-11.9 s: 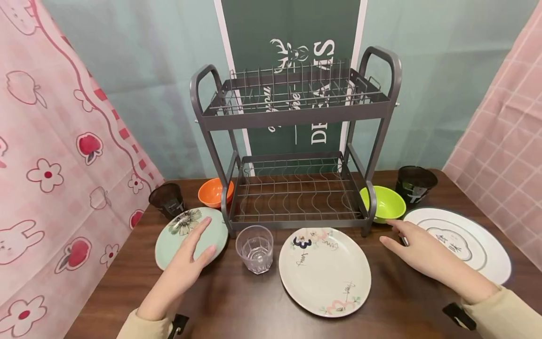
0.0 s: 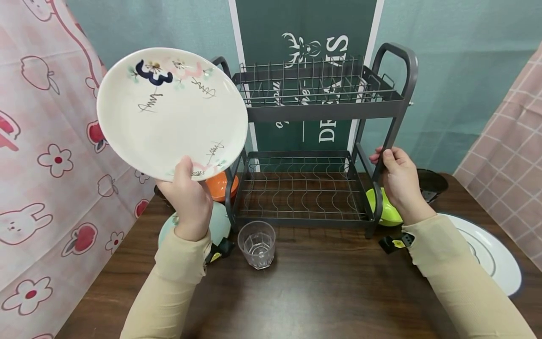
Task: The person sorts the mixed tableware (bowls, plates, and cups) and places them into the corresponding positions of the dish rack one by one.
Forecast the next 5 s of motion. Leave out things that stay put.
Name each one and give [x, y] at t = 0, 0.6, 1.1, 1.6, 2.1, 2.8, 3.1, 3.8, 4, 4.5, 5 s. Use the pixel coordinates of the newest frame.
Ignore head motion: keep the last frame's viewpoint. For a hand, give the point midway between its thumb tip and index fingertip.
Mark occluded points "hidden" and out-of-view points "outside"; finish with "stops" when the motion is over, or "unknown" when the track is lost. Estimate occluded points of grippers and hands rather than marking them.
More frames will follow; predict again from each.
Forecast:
cream plate with pink and navy flowers: [173, 114] [159, 81] [160, 56] [174, 40] [192, 32] [218, 32] [225, 35] [229, 38] [232, 43] stops
left hand: [179, 148] [168, 120] [162, 94] [166, 64] [176, 44] [197, 33] [205, 36] [209, 35] [211, 37] stops

